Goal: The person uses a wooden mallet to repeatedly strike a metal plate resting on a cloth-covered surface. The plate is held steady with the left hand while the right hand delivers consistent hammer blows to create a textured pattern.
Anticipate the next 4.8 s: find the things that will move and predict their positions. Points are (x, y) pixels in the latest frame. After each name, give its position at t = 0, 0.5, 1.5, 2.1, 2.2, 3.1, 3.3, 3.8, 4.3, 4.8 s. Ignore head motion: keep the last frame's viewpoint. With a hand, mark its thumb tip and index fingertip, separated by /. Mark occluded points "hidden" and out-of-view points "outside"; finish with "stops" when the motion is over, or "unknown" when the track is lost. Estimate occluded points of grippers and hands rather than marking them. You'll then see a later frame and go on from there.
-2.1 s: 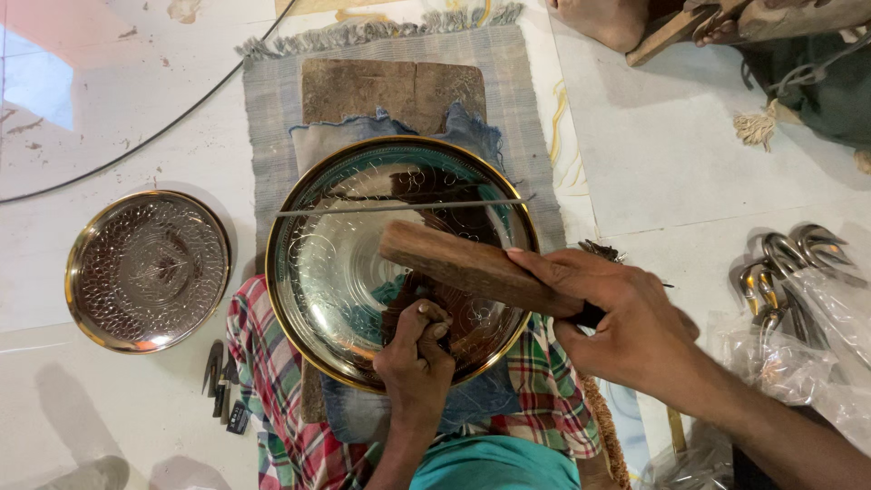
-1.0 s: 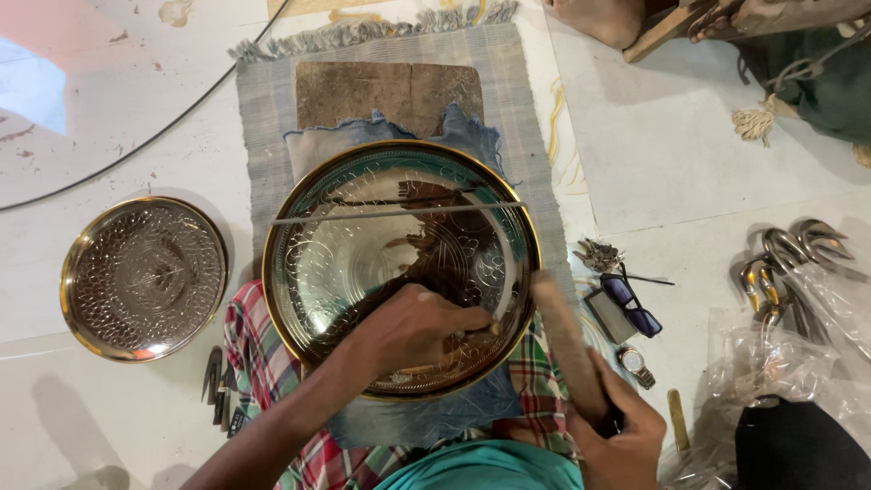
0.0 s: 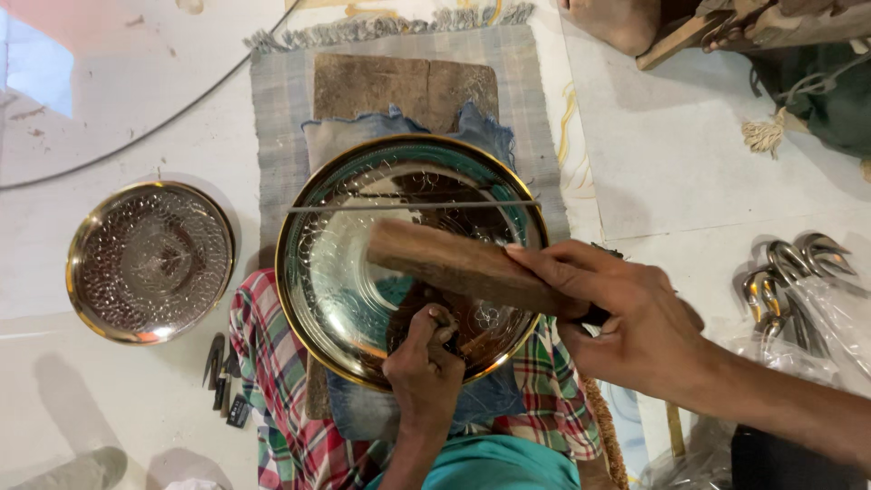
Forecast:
wooden mallet: (528, 282) (534, 284) (579, 338) (566, 295) (599, 285) (573, 418) (583, 411) (589, 322) (556, 297) (563, 302)
small metal chisel: (441, 321) (436, 319) (467, 310) (414, 309) (429, 316) (489, 346) (485, 337) (449, 322) (437, 334) (440, 342)
left hand: (438, 343)/(436, 310) (423, 328)/(434, 307) (429, 327)/(468, 300) (427, 310)/(427, 289) (445, 312)/(456, 295) (453, 339)/(502, 343) (441, 336)/(494, 335) (438, 343)/(451, 308) (442, 350)/(434, 318) (430, 341)/(437, 326)
right hand: (568, 327)/(513, 238) (568, 333)/(510, 246) (581, 374)/(593, 312) (580, 335)/(586, 277) (565, 328)/(576, 299) (572, 434)/(593, 398) (573, 428)/(592, 387) (613, 364)/(564, 292) (580, 334)/(499, 264) (581, 340)/(499, 267)

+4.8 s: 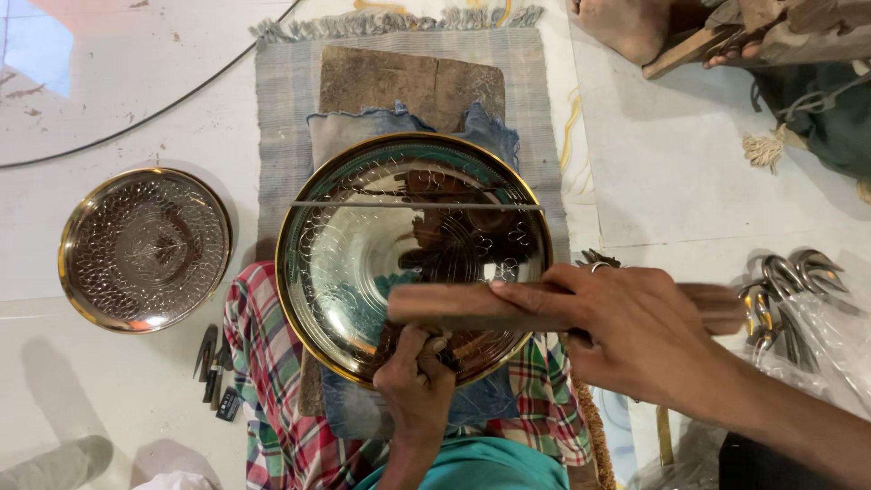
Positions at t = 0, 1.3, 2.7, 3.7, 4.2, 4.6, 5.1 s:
wooden mallet: (561, 308) (546, 307) (540, 297) (537, 276) (561, 297) (558, 312) (539, 289)
small metal chisel: (435, 343) (442, 345) (435, 322) (432, 342) (432, 336) (432, 325) (442, 324)
left hand: (426, 342)/(434, 327) (437, 355)/(446, 324) (425, 335)/(441, 308) (422, 343)/(415, 322) (429, 338)/(432, 304) (415, 338)/(435, 308) (423, 338)/(439, 306)
right hand: (577, 346)/(499, 270) (579, 338)/(505, 292) (571, 331)/(517, 269) (548, 311)/(457, 278) (575, 335)/(503, 273) (568, 350)/(548, 273) (571, 323)/(526, 259)

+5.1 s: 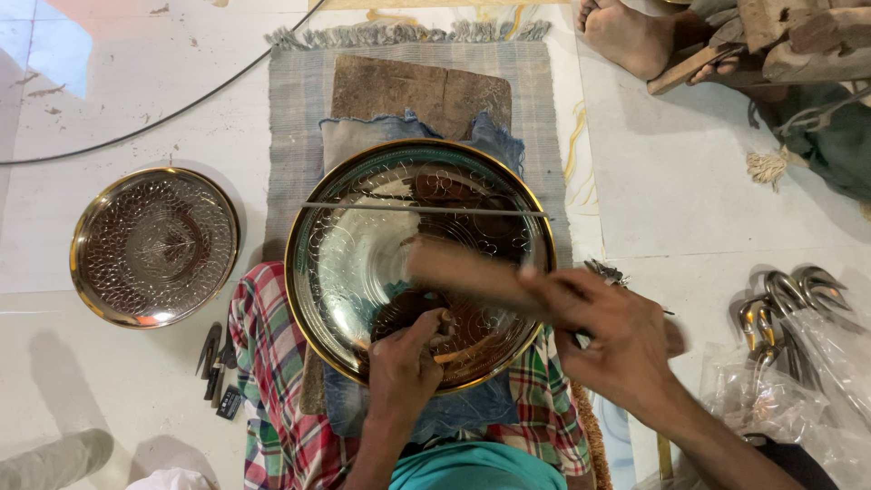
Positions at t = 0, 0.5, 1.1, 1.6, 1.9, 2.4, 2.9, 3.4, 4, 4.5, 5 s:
wooden mallet: (542, 297) (558, 296) (600, 260) (575, 310) (542, 377) (561, 353) (594, 355) (547, 375) (565, 364) (600, 325) (562, 266)
small metal chisel: (444, 329) (369, 350) (237, 352) hidden hidden hidden hidden hidden hidden hidden hidden
small metal chisel: hidden hidden hidden (314, 316) (501, 264) (521, 281) (524, 299) (522, 312) (517, 305) (506, 276) (463, 268)
left hand: (425, 343)/(442, 311) (378, 333)/(377, 323) (260, 342)/(252, 333) (332, 303)/(340, 295) (490, 272)/(517, 259) (484, 282)/(534, 278) (493, 294)/(537, 300) (494, 304)/(528, 317) (486, 298)/(525, 310) (476, 277)/(517, 272) (454, 277)/(477, 257)
right hand: (573, 332)/(529, 266) (560, 341)/(562, 283) (567, 278)/(570, 274) (538, 304)/(550, 304) (500, 391)/(538, 352) (529, 385)/(559, 349) (558, 382)/(618, 343) (523, 395)/(569, 368) (535, 393)/(586, 356) (578, 366)/(620, 308) (594, 314)/(542, 225)

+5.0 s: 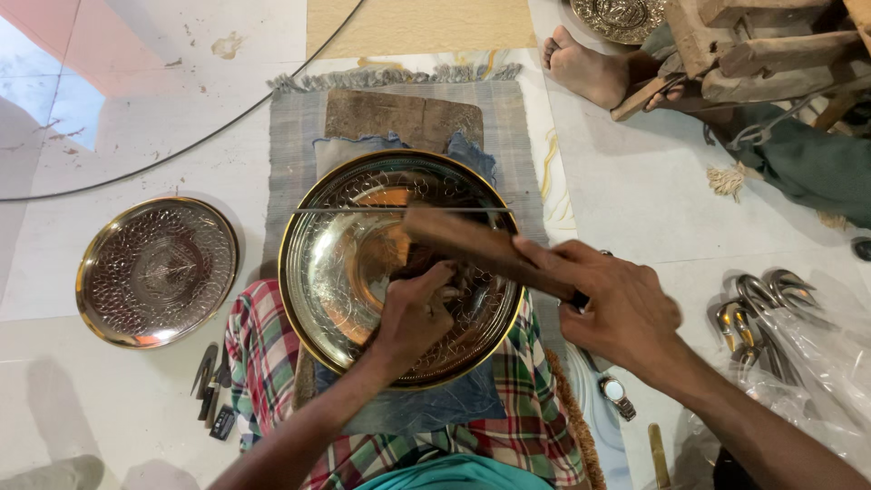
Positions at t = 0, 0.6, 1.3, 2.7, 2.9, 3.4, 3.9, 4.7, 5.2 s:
wooden mallet: (538, 269) (543, 356) (578, 360) (526, 287) (516, 271) (533, 342) (546, 319) (539, 406) (538, 300)
small metal chisel: (449, 279) (484, 285) (493, 308) (446, 290) (437, 293) (468, 286) (473, 295) (486, 329) (454, 301)
left hand: (440, 289)/(461, 268) (449, 294)/(493, 276) (464, 303)/(508, 305) (429, 301)/(451, 279) (426, 311)/(437, 279) (444, 302)/(471, 279) (442, 307)/(478, 292) (450, 322)/(492, 325) (429, 314)/(457, 287)
right hand: (571, 314)/(517, 232) (521, 391)/(551, 346) (549, 389)/(585, 354) (554, 330)/(522, 247) (551, 319)/(503, 230) (518, 381)/(545, 327) (566, 364)/(572, 305) (527, 432)/(557, 387) (570, 346)/(548, 275)

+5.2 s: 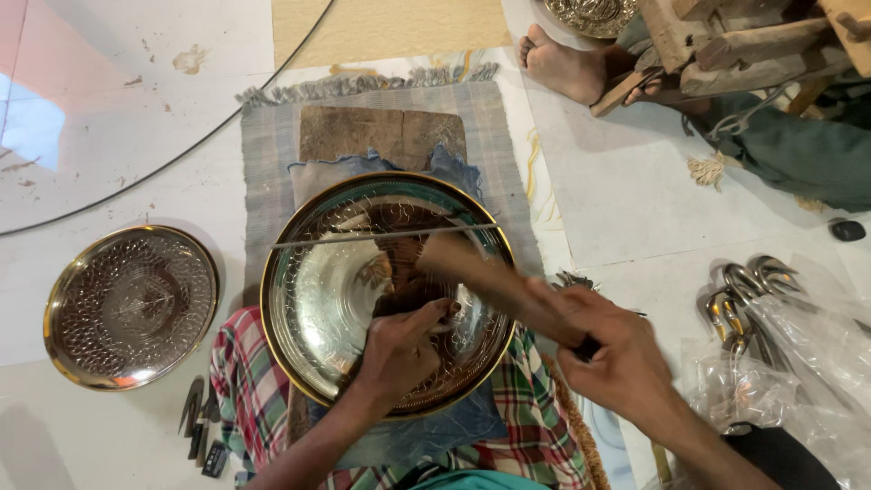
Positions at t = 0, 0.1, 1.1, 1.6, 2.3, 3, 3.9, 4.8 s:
wooden mallet: (531, 308) (529, 317) (536, 345) (546, 396) (543, 381) (513, 307) (527, 330) (553, 315)
small metal chisel: (446, 313) (440, 306) (461, 319) (472, 323) (470, 328) (436, 326) (456, 326) (446, 329)
left hand: (421, 328)/(449, 299) (426, 319)/(447, 298) (437, 335)/(473, 315) (439, 336)/(479, 328) (439, 332)/(485, 330) (420, 340)/(437, 310) (433, 336)/(466, 323) (425, 347)/(448, 317)
right hand: (566, 352)/(540, 282) (553, 360)/(522, 291) (553, 384)/(549, 320) (554, 433)/(567, 377) (550, 415)/(567, 358) (548, 345)/(499, 279) (552, 377)/(540, 314) (574, 363)/(557, 285)

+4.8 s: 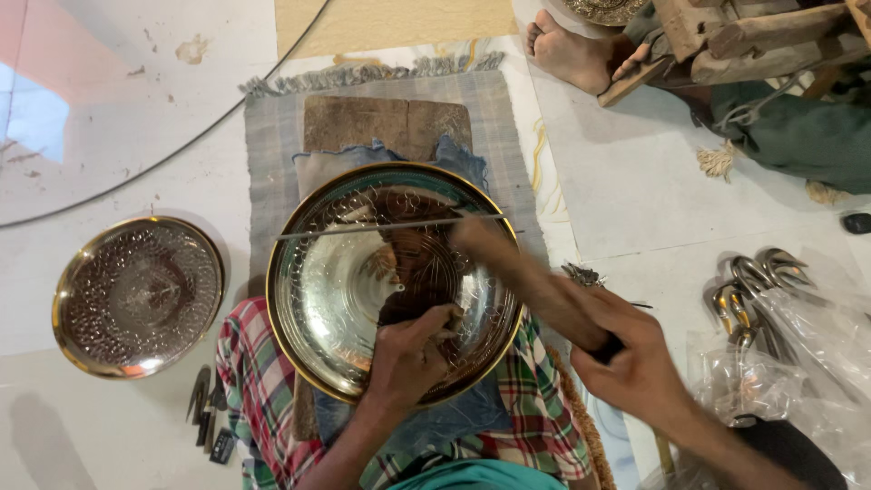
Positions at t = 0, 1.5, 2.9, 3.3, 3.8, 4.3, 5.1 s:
wooden mallet: (558, 306) (532, 311) (541, 326) (515, 301) (503, 295) (500, 290) (551, 368)
small metal chisel: (450, 320) (456, 317) (445, 326) (440, 328) (440, 330) (442, 328) (472, 332)
left hand: (429, 337)/(452, 308) (441, 335)/(462, 313) (432, 337)/(456, 315) (425, 346)/(444, 313) (429, 343)/(439, 314) (430, 343)/(445, 317) (450, 349)/(486, 331)
right hand: (579, 355)/(563, 276) (557, 348)/(538, 271) (564, 363)/(531, 301) (548, 338)/(492, 272) (543, 337)/(493, 258) (540, 334)/(495, 259) (565, 418)/(567, 348)

